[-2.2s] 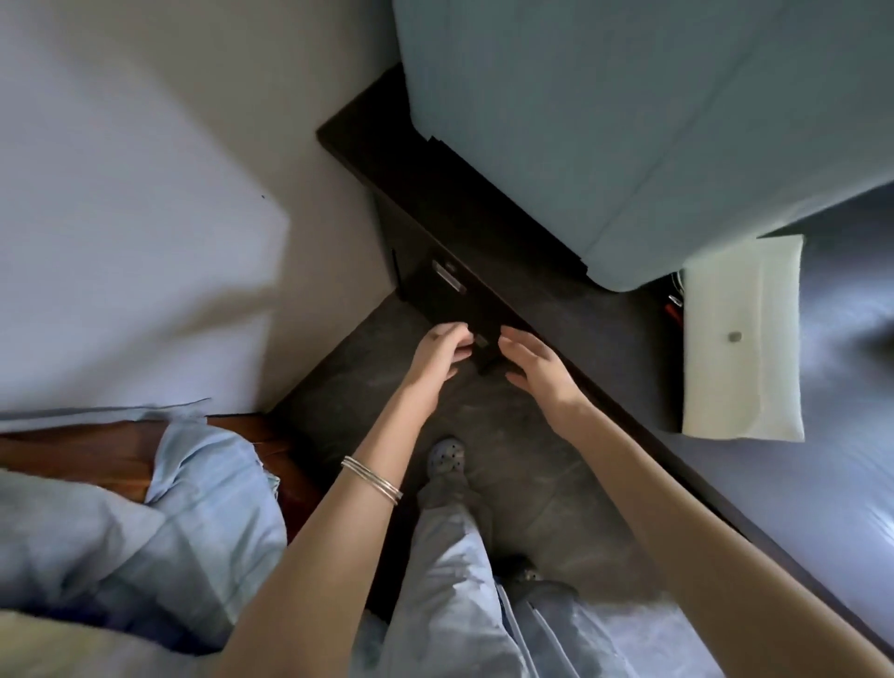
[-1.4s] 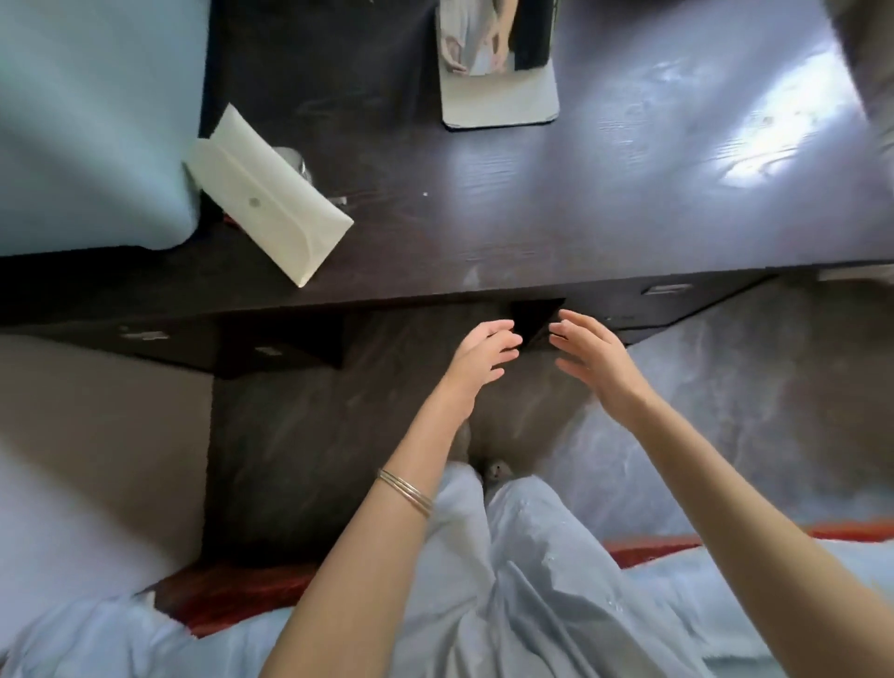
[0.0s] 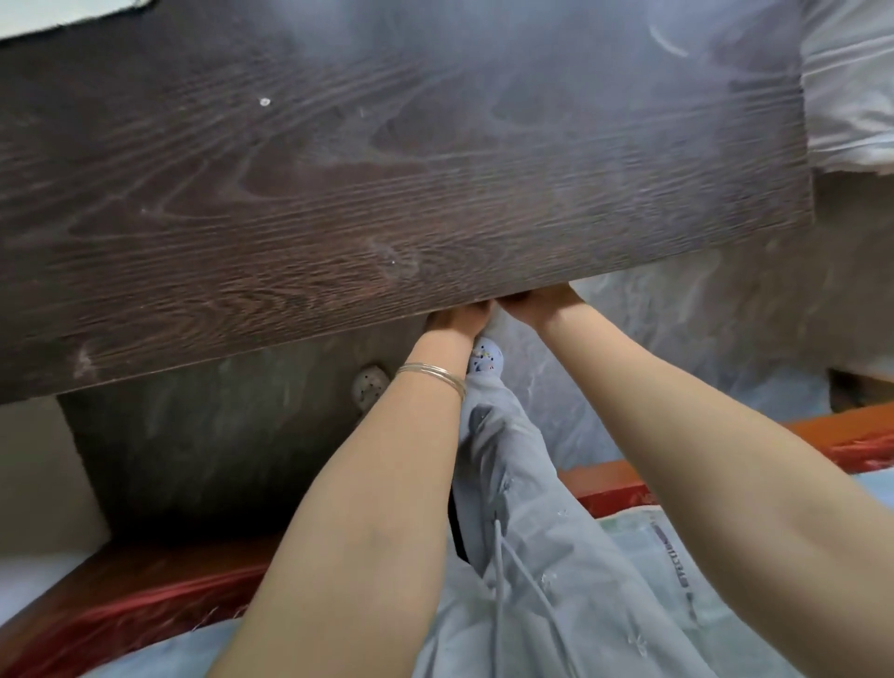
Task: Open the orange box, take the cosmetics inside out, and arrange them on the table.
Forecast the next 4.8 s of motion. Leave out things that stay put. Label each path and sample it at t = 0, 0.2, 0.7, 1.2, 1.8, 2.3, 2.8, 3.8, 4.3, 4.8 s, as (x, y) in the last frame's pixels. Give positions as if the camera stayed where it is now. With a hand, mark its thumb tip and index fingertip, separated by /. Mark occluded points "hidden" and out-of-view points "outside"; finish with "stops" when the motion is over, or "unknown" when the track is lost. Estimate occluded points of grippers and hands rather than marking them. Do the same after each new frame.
dark wooden drawer: hidden hidden (517, 321) (526, 359) (528, 373) (533, 370) (515, 319) (419, 371) hidden hidden
left hand: (467, 270)/(459, 268) (477, 296)/(469, 297) (498, 367)/(503, 356) (515, 434)/(523, 430) (479, 415)/(494, 407) (480, 431)/(487, 400) (471, 364)/(483, 365) (381, 241)/(411, 204) outside outside
right hand: (515, 263)/(520, 263) (512, 265)/(507, 267) (518, 364)/(517, 356) (529, 424)/(522, 419) (514, 406)/(497, 385) (517, 410)/(504, 403) (484, 366)/(473, 349) (462, 269)/(445, 241) outside outside

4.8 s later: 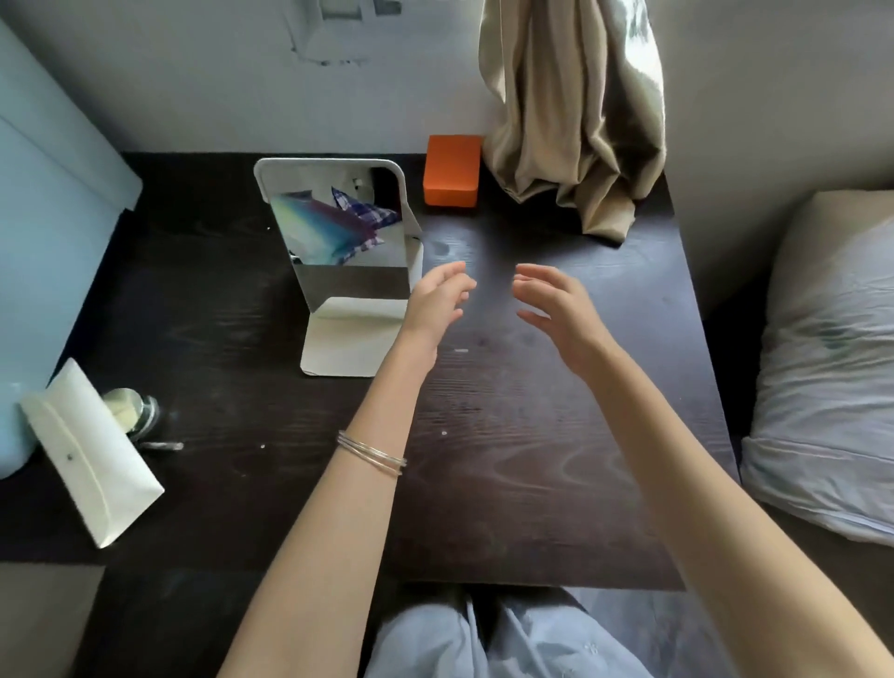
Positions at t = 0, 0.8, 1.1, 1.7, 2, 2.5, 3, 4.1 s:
orange hinged box: (453, 169) (454, 173) (452, 177) (489, 237) (492, 305) (458, 371) (438, 400) (382, 412)
left hand: (470, 279)/(467, 263) (461, 169)/(427, 170) (458, 177)/(418, 184) (490, 258)/(464, 248) (487, 336)/(468, 322) (448, 412)/(438, 399) (403, 442)/(398, 427) (333, 434)/(343, 404)
right hand: (513, 284)/(512, 268) (468, 176)/(485, 175) (462, 177)/(470, 175) (502, 252)/(501, 241) (506, 331)/(506, 319) (477, 408)/(485, 397) (437, 433)/(465, 420) (387, 431)/(410, 421)

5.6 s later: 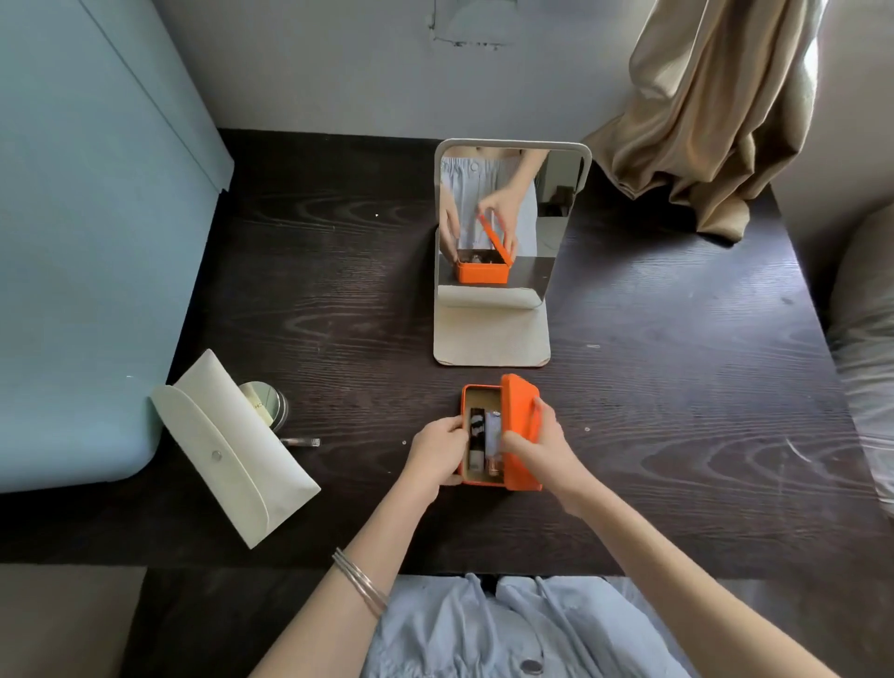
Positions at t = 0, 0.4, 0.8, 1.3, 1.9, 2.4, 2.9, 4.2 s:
orange hinged box: (497, 435) (527, 434) stops
dark red lipstick in grey tube: (476, 460) (476, 460) (476, 460) (486, 447) (499, 429) (499, 398) (491, 388) (492, 394)
black lipstick cap: (476, 426) (476, 426) (476, 426) (483, 425) (493, 389) (480, 361) (471, 359) hidden
left hand: (463, 426)/(475, 416) (462, 434)/(455, 412) (461, 426)/(470, 417) (471, 431)/(461, 424) (507, 417)/(505, 407) (480, 355)/(510, 367) (472, 353)/(489, 361) (505, 376)/(498, 377)
right hand: (492, 434)/(530, 392) (576, 438)/(575, 420) (571, 441)/(587, 405) (492, 447)/(481, 425) (500, 417)/(488, 401) (489, 385)/(478, 396) (486, 378)/(477, 398) (503, 395)/(483, 402)

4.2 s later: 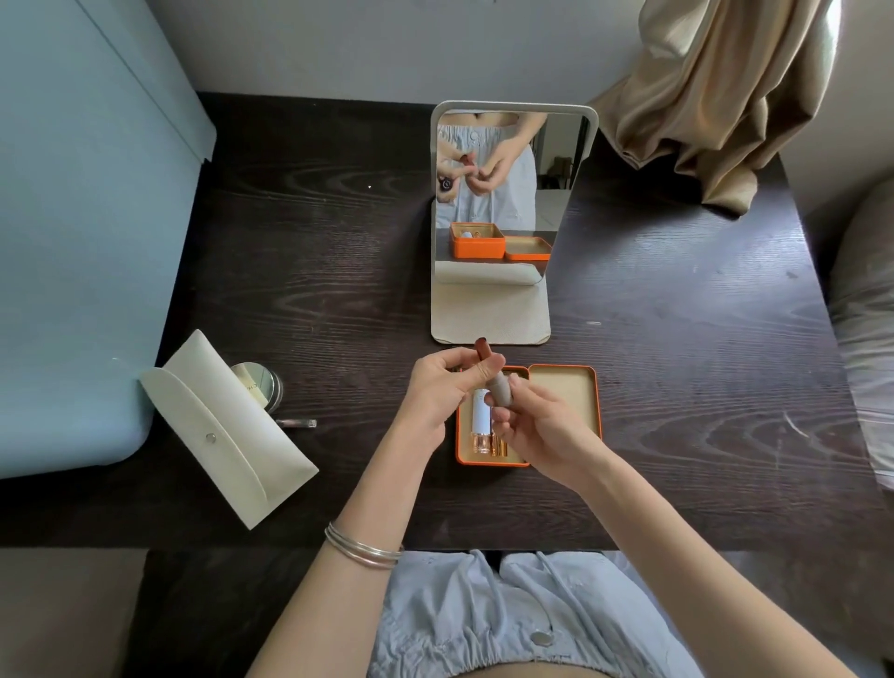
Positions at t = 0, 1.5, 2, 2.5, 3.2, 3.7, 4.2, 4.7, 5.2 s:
dark red lipstick in grey tube: (493, 375) (504, 361) (569, 310) (565, 276) stops
black lipstick cap: hidden (461, 343) (487, 354) (479, 375) (497, 380) (544, 382) (588, 276) stops
left hand: (506, 356)/(498, 357) (520, 344)/(510, 347) (509, 359)/(509, 328) (512, 383)/(500, 343) (510, 346)/(505, 336) (538, 347)/(560, 356) (493, 377)/(503, 372) (496, 364)/(506, 361) (490, 370)/(501, 367)
right hand: (504, 375)/(484, 383) (492, 385)/(496, 368) (553, 326)/(556, 313) (557, 288)/(561, 277) (564, 293)/(580, 282) (538, 394)/(531, 369) (581, 284)/(583, 271) (578, 290)/(583, 274) (583, 301)/(604, 276)

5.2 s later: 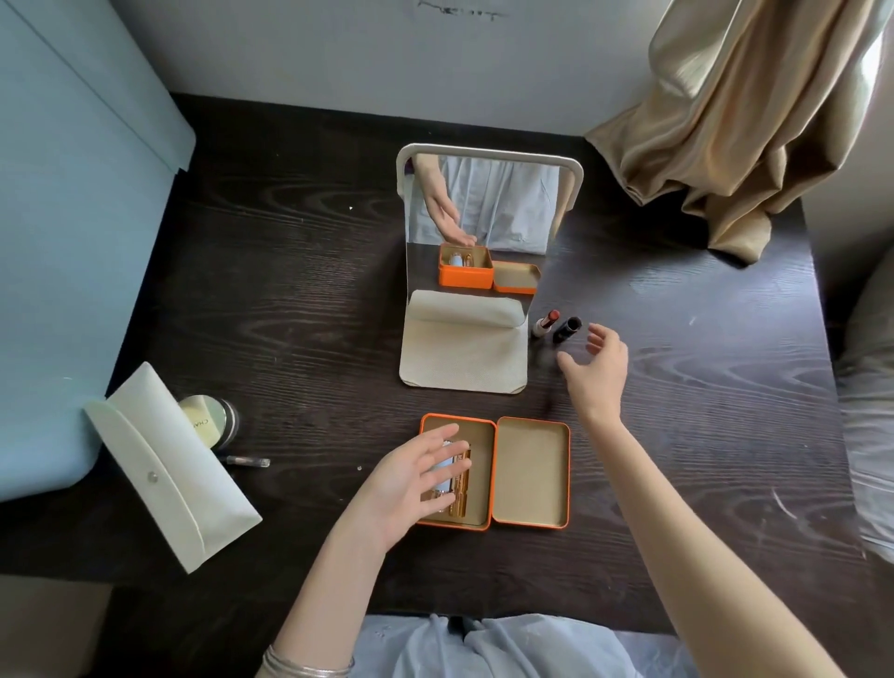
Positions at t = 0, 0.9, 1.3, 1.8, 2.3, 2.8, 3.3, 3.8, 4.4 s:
coral lipstick in gold tube: (458, 502) (453, 516) (451, 524) (493, 476) (518, 454) (453, 458) (468, 468) (463, 469) (469, 477)
gold lipstick cap: (460, 467) (468, 457) (438, 478) (469, 495) (424, 474) (413, 453) (424, 454) stops
left hand: (446, 434)/(461, 427) (415, 485)/(431, 465) (447, 475)/(457, 439) (487, 494)/(478, 478) (468, 489)/(448, 465) (464, 451)/(426, 412) (477, 464)/(438, 416) (469, 465)/(437, 433) (475, 466)/(442, 433)
right hand: (562, 354)/(588, 327) (450, 483)/(452, 460) (435, 509)/(437, 472) (461, 465)/(485, 489) (526, 435)/(526, 460) (471, 465)/(456, 465) (485, 454)/(449, 458) (479, 460)/(448, 465) (482, 465)/(459, 472)

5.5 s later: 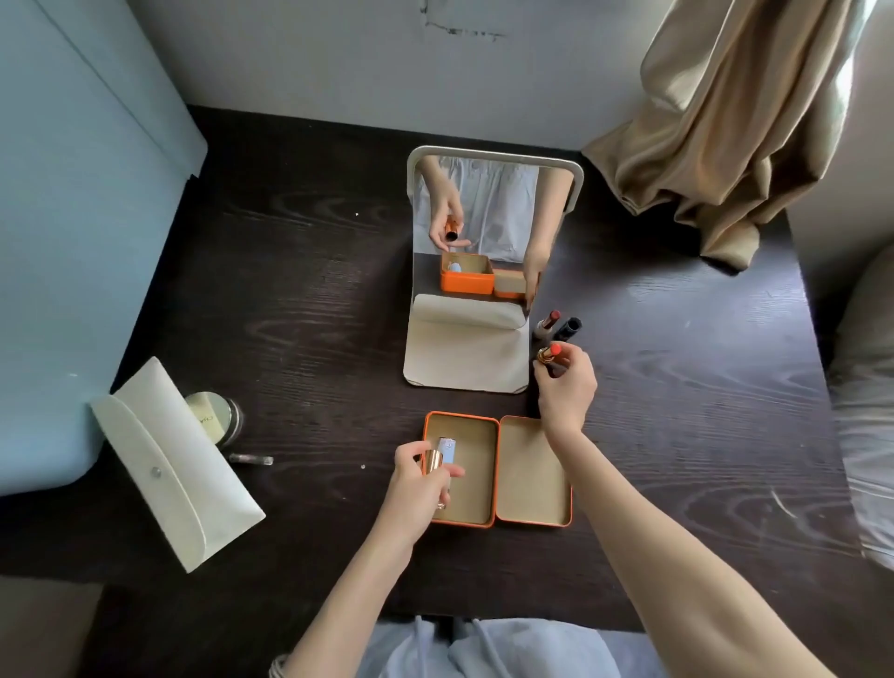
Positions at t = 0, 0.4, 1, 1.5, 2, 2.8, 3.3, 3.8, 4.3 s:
gold lipstick cap: (430, 461) (438, 448) (494, 437) (497, 425) (576, 358) (569, 349) stops
pale blue lipstick cap: (446, 452) (446, 452) (446, 452) (446, 452) (446, 452) (446, 452) (446, 445) (472, 457) (505, 437)
rose-gold lipstick tube: (440, 502) (440, 502) (440, 502) (440, 502) (440, 502) (440, 502) (448, 492) (456, 481) (465, 470)
left hand: (444, 481)/(436, 444) (449, 466)/(437, 429) (499, 440)/(494, 416) (505, 423)/(495, 414) (460, 445)/(467, 438) (452, 455)/(466, 446) (434, 459)/(437, 437) (480, 453)/(467, 443) (476, 488)/(450, 448)
right hand: (538, 363)/(547, 351) (531, 361)/(545, 347) (504, 449)/(484, 411) (502, 434)/(501, 417) (563, 366)/(581, 353) (559, 360)/(572, 346) (562, 374)/(586, 350) (469, 440)/(465, 438) (511, 417)/(515, 431)

